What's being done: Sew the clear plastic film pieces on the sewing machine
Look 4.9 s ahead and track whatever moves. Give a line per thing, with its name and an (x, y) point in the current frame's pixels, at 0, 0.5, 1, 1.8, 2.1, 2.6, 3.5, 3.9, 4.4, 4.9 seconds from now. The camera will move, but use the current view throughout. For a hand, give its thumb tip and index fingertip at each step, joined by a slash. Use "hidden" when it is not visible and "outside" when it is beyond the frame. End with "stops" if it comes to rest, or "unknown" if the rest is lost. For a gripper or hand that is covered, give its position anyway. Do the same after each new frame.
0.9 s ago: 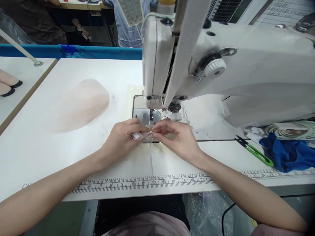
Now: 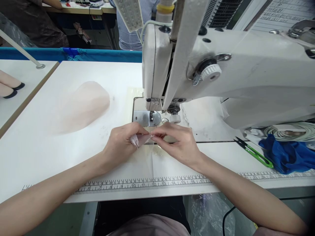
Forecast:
clear plastic film piece: (145, 141) (141, 151) (142, 165) (143, 166) (142, 159) (149, 137) (152, 133) (153, 131) (153, 130) (150, 128)
left hand: (149, 134)/(146, 137) (148, 142)/(151, 144) (151, 147)/(151, 145) (150, 147)/(152, 148) (144, 149)/(150, 151) (148, 140)/(151, 127) (148, 136)/(154, 129) (149, 133)/(155, 126) (149, 132)/(155, 126) (150, 144)/(149, 137)
right hand: (155, 136)/(150, 135) (160, 149)/(154, 149) (159, 159)/(157, 161) (159, 159)/(157, 161) (155, 152)/(154, 156) (152, 130)/(152, 132) (160, 130)/(155, 124) (160, 128)/(157, 124) (161, 128)/(157, 123) (161, 134)/(153, 135)

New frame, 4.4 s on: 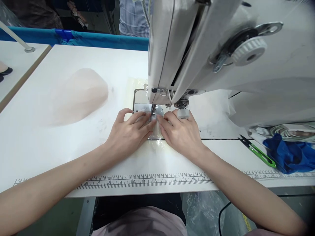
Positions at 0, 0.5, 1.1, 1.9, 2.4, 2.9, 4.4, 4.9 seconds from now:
clear plastic film piece: (155, 125) (152, 122) (151, 121) (152, 122) (150, 120) (150, 116) (152, 113) (151, 120)
left hand: (151, 127)/(158, 121) (152, 139)/(151, 133) (141, 116)/(150, 117) (151, 137)/(155, 132) (147, 134)/(157, 127) (145, 129)/(155, 122) (154, 138)/(150, 113) (134, 114)/(151, 114)
right hand: (163, 123)/(159, 118) (164, 129)/(155, 130) (161, 122)/(156, 122) (164, 130)/(160, 135) (164, 126)/(159, 131) (165, 122)/(156, 119) (169, 120)/(158, 116) (157, 132)/(148, 132)

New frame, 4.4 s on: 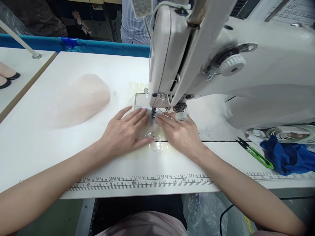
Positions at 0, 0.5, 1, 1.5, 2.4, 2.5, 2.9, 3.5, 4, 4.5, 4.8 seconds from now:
left hand: (155, 140)/(151, 116) (135, 117)/(152, 117) (143, 123)/(153, 121) (143, 127)/(154, 122) (145, 129)/(155, 124) (145, 131)/(154, 126) (145, 132)/(154, 125) (146, 128)/(155, 122) (146, 127)/(153, 120) (145, 120)/(153, 113) (148, 124)/(152, 116)
right hand: (168, 123)/(158, 119) (158, 134)/(148, 134) (159, 128)/(159, 130) (160, 126)/(159, 120) (157, 135)/(156, 128) (158, 136)/(156, 130) (158, 136)/(157, 130) (157, 134)/(156, 127) (156, 134)/(156, 126) (158, 128)/(157, 118) (166, 123)/(160, 121)

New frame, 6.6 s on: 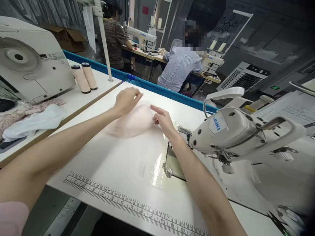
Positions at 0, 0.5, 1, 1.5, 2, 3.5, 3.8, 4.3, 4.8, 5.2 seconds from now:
clear plastic film piece: (138, 117) (144, 119) (159, 125) hidden hidden hidden hidden hidden hidden hidden
clear plastic film piece: hidden hidden (245, 172) (251, 188) (257, 234) (198, 182) (199, 182) (202, 183) (202, 183) (197, 185)
left hand: (143, 97)/(142, 101) (145, 126)/(146, 103) unknown
right hand: (155, 117)/(149, 106) (150, 124)/(150, 117) (232, 190)/(219, 179) (267, 190)/(256, 182) (231, 212)/outside (200, 178)/(198, 173) (200, 178)/(198, 172) (199, 181)/(197, 176) (203, 178)/(200, 176) (203, 179)/(199, 179)

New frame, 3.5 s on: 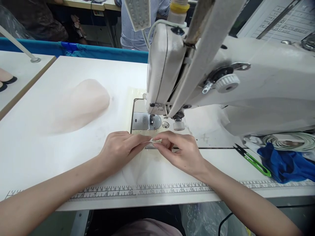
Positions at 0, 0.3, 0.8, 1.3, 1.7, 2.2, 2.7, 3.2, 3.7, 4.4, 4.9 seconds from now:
clear plastic film piece: (147, 151) (147, 151) (150, 151) (148, 152) (145, 155) (148, 152) (148, 152) (150, 151) (148, 156) (149, 160) (151, 142)
left hand: (148, 141)/(148, 140) (149, 142)/(149, 139) (152, 144)/(148, 142) (150, 146)/(148, 147) (149, 143)/(153, 141) (150, 143)/(147, 145) (149, 143)/(149, 144) (150, 146)/(148, 145) (150, 145)/(154, 139) (150, 148)/(149, 150) (148, 142)/(153, 139)
right hand: (157, 143)/(153, 140) (156, 144)/(153, 138) (157, 146)/(152, 142) (159, 143)/(155, 142) (157, 144)/(155, 146) (155, 145)/(153, 142) (157, 145)/(152, 142) (159, 147)/(153, 145) (159, 150)/(156, 151) (158, 151)/(156, 152) (155, 131)/(155, 132)

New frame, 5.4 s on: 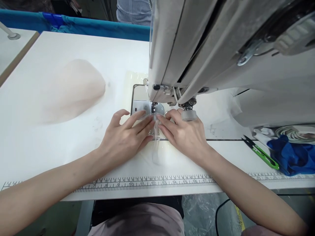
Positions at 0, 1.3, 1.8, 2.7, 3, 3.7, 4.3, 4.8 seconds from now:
clear plastic film piece: (156, 130) (157, 125) (159, 133) (156, 130) (154, 130) (155, 122) (157, 120) (154, 121)
left hand: (152, 131)/(158, 122) (153, 132)/(156, 121) (147, 134)/(145, 136) (148, 141)/(154, 139) (145, 142)/(157, 135) (146, 123)/(156, 118) (153, 120)/(153, 125) (147, 131)/(157, 126)
right hand: (161, 123)/(160, 118) (166, 123)/(164, 119) (173, 137)/(171, 138) (165, 137)/(162, 141) (165, 136)/(161, 140) (163, 121)/(158, 120) (161, 121)/(156, 121) (162, 129)/(157, 132)

